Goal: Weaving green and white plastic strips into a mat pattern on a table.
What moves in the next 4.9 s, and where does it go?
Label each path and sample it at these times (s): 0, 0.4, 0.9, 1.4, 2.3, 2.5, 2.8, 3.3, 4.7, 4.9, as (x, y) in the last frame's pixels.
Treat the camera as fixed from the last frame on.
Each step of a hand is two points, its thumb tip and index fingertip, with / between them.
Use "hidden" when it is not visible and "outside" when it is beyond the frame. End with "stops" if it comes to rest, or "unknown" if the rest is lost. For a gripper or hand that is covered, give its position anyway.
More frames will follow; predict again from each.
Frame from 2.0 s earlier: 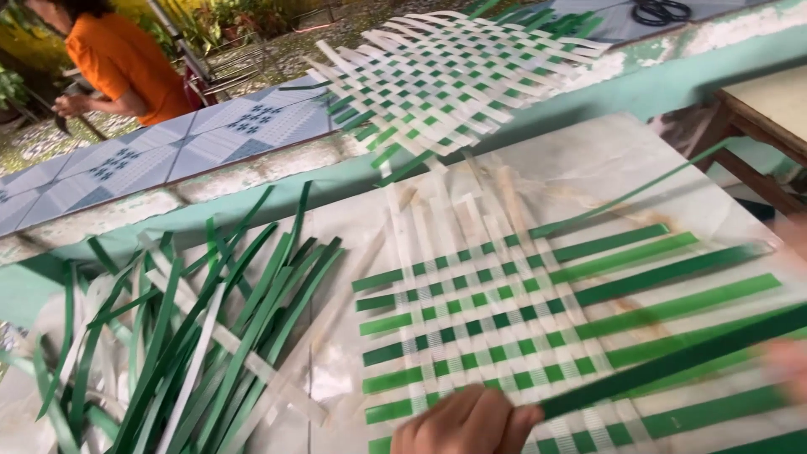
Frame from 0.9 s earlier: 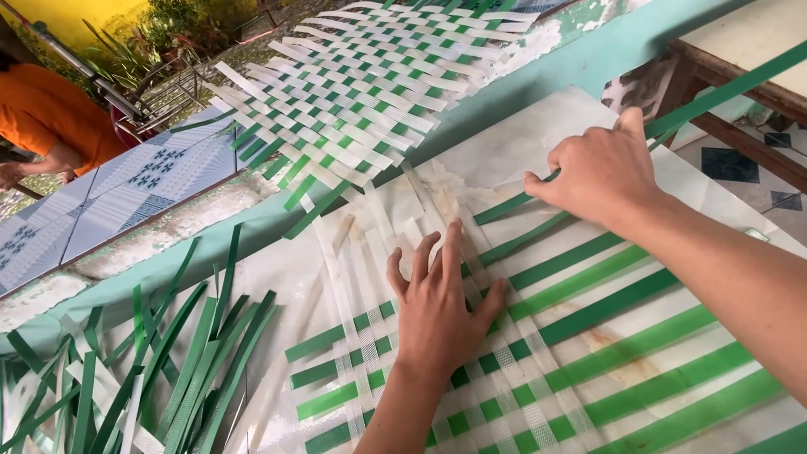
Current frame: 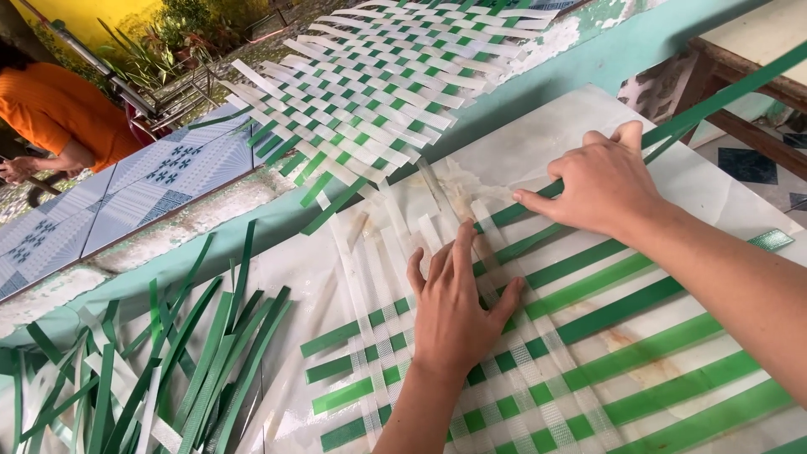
dark green plastic strip: (637, 144) (631, 137) (616, 145) (612, 167) (621, 164) (620, 166) (619, 166) (608, 157) (595, 181) (593, 177)
left hand: (520, 278)/(468, 222) (524, 280)/(448, 214) (525, 281)/(444, 214) (527, 280)/(440, 213) (528, 278)/(446, 215) (527, 277)/(444, 214) (526, 276)/(442, 214) (527, 275)/(441, 212) (422, 248)/(414, 189) (420, 241)/(413, 190)
right hand: (513, 196)/(568, 206) (503, 197)/(555, 201) (492, 204)/(537, 204) (511, 189)/(545, 219) (518, 187)/(554, 204) (519, 189)/(552, 204) (523, 187)/(554, 202) (509, 199)/(536, 209) (456, 262)/(461, 237) (459, 262)/(455, 248)

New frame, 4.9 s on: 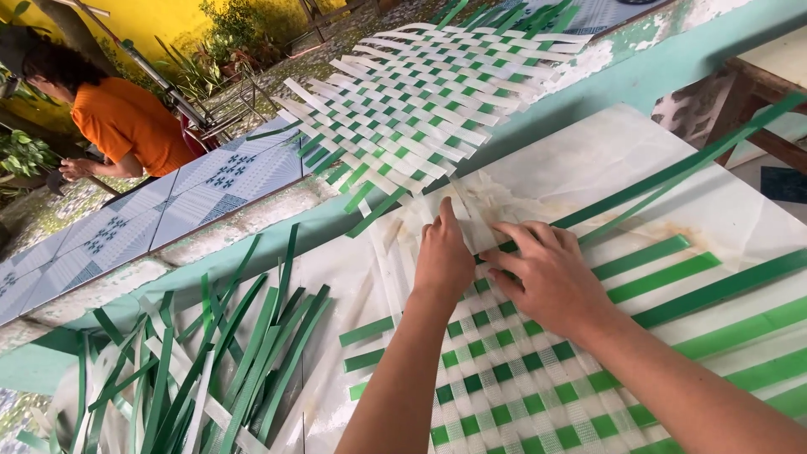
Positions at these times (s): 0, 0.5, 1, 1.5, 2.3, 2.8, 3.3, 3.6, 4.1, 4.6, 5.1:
dark green plastic strip: (624, 195) (620, 205) (615, 210) (613, 219) (610, 219) (616, 220) (610, 221) (596, 226) (588, 228) (586, 224) (585, 219)
left hand: (453, 250)/(448, 202) (448, 245)/(442, 202) (448, 251)/(445, 201) (446, 248)/(442, 195) (446, 245)/(427, 193) (472, 278)/(451, 212) (513, 314)/(463, 240) (511, 315)/(442, 244) (434, 291)/(406, 234) (445, 270)/(411, 222) (461, 270)/(402, 220)
right hand: (491, 272)/(487, 258) (484, 273)/(505, 232) (481, 273)/(505, 225) (476, 278)/(518, 220) (475, 279)/(519, 217) (482, 279)/(518, 216) (513, 260)/(515, 222) (507, 262)/(511, 226) (489, 270)/(512, 223) (498, 264)/(513, 222) (499, 263)/(516, 220)

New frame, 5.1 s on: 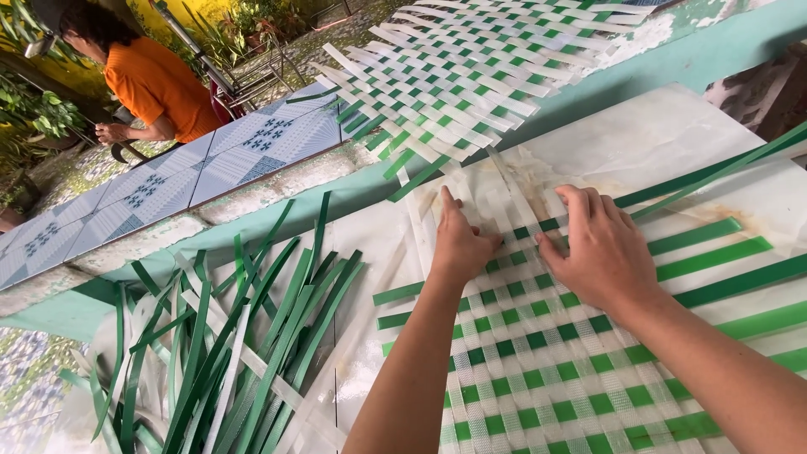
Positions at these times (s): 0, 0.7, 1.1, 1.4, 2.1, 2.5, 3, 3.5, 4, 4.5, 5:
left hand: (500, 243)/(441, 191) (470, 210)/(472, 204) (468, 222)/(474, 211) (476, 222)/(474, 214) (469, 219)/(479, 214) (461, 221)/(476, 216) (445, 225)/(454, 207) (437, 235)/(430, 202) (441, 209)/(441, 203) (444, 208)/(444, 206) (454, 211)/(428, 196)

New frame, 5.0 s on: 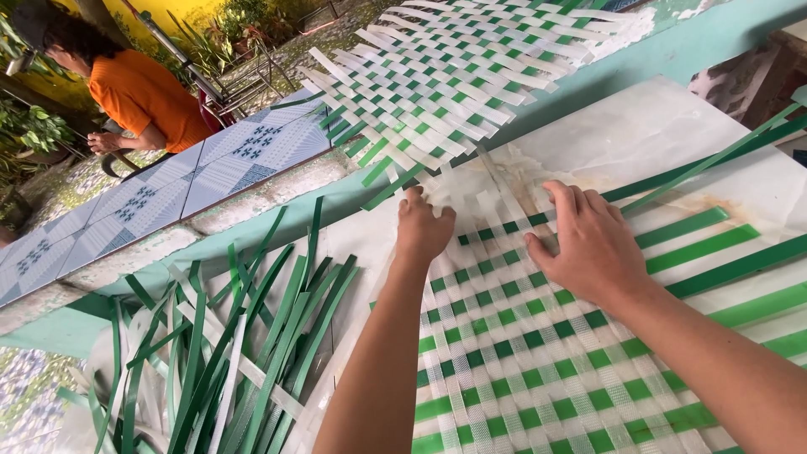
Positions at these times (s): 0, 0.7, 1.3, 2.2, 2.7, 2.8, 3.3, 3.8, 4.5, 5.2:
dark green plastic strip: (615, 194) (611, 194) (610, 195) (597, 200) (595, 199) (594, 198) (591, 198) (595, 198) (587, 202) (572, 210)
left hand: (446, 213)/(420, 199) (430, 204)/(453, 221) (425, 193)/(425, 195) (392, 241)/(396, 221) (406, 229)/(404, 194) (409, 230)/(405, 193) (408, 230)/(410, 212) (409, 200)/(416, 206) (403, 192)/(400, 204) (398, 205)/(418, 224)

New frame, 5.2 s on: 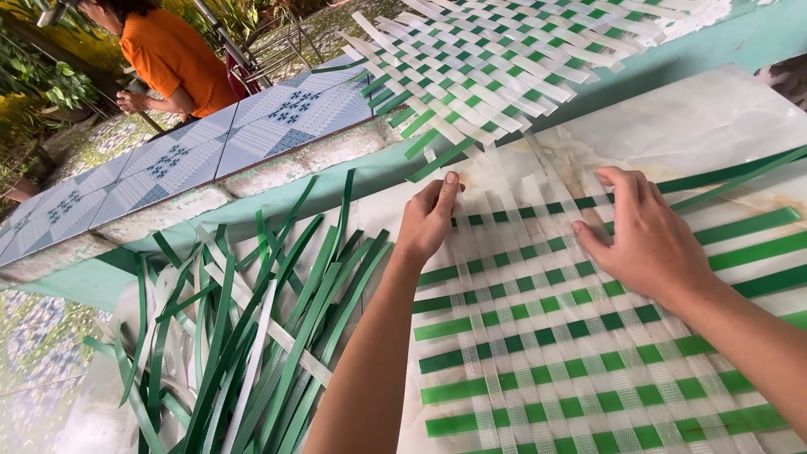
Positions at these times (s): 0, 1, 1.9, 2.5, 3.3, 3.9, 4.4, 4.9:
dark green plastic strip: (637, 193) (629, 195) (632, 194) (627, 197) (597, 203) (589, 210) (577, 209) (575, 208)
left hand: (450, 174)/(464, 197) (410, 202)/(419, 174) (427, 178)/(417, 173) (431, 208)/(439, 202) (413, 193)/(415, 192) (465, 239)/(433, 205) (517, 262)/(465, 230) (522, 264)/(453, 229)

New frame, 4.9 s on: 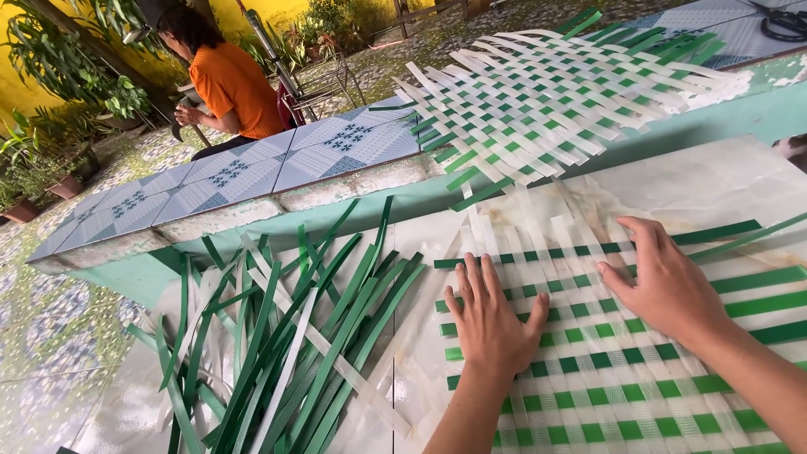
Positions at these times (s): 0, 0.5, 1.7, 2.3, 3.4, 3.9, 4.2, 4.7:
dark green plastic strip: (595, 248) (596, 249) (585, 259) stops
left hand: (545, 293)/(483, 257) (548, 296)/(479, 255) (513, 297)/(477, 270) (500, 296)/(477, 282) (482, 308)/(479, 290) (587, 438)/(534, 365) (589, 440)/(534, 365) (578, 439)/(530, 367)
right hand: (601, 273)/(619, 224) (601, 274)/(620, 224) (608, 267)/(627, 227) (617, 260)/(627, 225) (765, 328)/(746, 295) (714, 325)/(726, 289) (722, 306)/(716, 296) (720, 339)/(713, 309)

